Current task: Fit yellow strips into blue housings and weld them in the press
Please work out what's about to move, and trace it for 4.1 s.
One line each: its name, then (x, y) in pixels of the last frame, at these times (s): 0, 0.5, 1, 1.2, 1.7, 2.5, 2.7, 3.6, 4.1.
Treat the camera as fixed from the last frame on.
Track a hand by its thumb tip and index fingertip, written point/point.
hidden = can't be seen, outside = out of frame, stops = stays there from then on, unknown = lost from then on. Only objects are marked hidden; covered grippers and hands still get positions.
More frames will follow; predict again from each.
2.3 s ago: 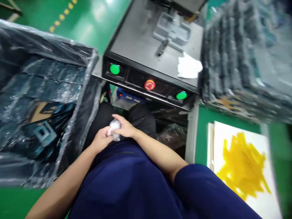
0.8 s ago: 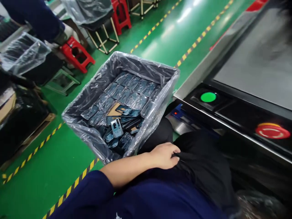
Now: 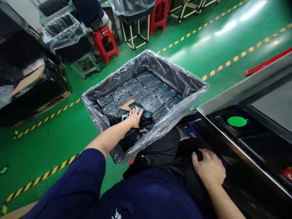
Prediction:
stack of blue housings: (129, 116) (133, 113) (138, 115) (136, 113) (168, 139) (207, 191) (201, 188) (194, 186) (197, 188)
left hand: (138, 128)/(141, 110) (138, 123)/(141, 107) (136, 119)/(137, 112) (134, 115)/(134, 108) (154, 143)/(154, 126) (176, 180)/(184, 172) (173, 178)/(182, 171) (168, 175)/(175, 171) (169, 177)/(181, 163)
right hand: (195, 153)/(199, 151) (199, 157)/(202, 154) (201, 158)/(203, 156) (201, 158)/(203, 156) (200, 150)/(190, 140) (199, 175)/(206, 152) (194, 169)/(201, 150) (190, 181)/(188, 155) (198, 178)/(193, 157)

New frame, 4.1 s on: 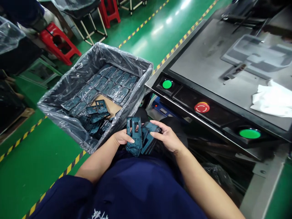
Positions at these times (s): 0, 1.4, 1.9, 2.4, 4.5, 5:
stack of blue housings: (141, 136) (141, 133) (140, 142) (141, 142) (142, 139) (142, 140)
left hand: (134, 142)/(144, 130) (132, 124)/(143, 134) (135, 129)/(142, 133) (138, 134)/(141, 136) (138, 135)/(150, 134) (138, 135)/(148, 134)
right hand: (151, 133)/(149, 121) (140, 154)/(129, 155) (158, 117)/(150, 112) (145, 126)/(144, 118) (146, 119)/(138, 122) (149, 119)/(139, 121)

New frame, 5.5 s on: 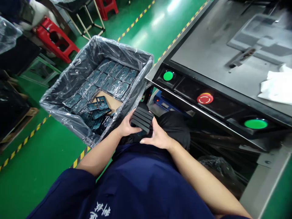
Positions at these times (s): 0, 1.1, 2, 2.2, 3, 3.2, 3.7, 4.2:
stack of blue housings: (142, 120) (145, 131) (144, 126) (143, 127) (144, 127) (145, 127) (145, 127) (144, 122)
left hand: (141, 131)/(141, 113) (140, 135)/(140, 117) (135, 134)/(132, 109) (134, 133)/(133, 113) (134, 132)/(134, 115) (134, 131)/(135, 115) (138, 134)/(140, 116) (139, 126)/(133, 110)

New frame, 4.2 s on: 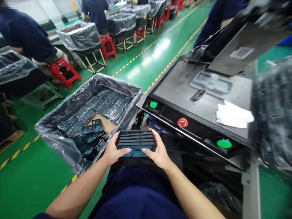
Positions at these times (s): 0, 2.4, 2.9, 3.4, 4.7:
stack of blue housings: (136, 144) (167, 90) (175, 82) (173, 82) (157, 95)
left hand: (131, 148)/(126, 132) (98, 112)/(96, 114) unknown

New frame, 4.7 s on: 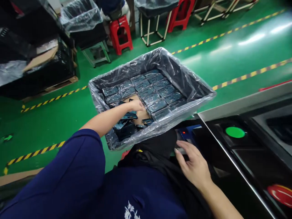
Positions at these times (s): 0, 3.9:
right hand: (176, 152)/(175, 144) (154, 116)/(155, 119)

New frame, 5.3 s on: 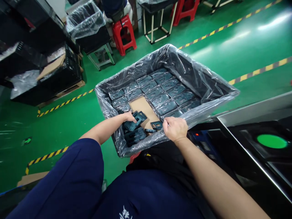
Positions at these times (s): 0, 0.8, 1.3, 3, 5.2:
stack of blue housings: (135, 121) (133, 121) hidden (185, 188) (183, 179)
right hand: (165, 120)/(166, 124) (165, 120)/(166, 124) (164, 119)/(165, 112) (202, 181)/(196, 163) (196, 205)/(195, 178)

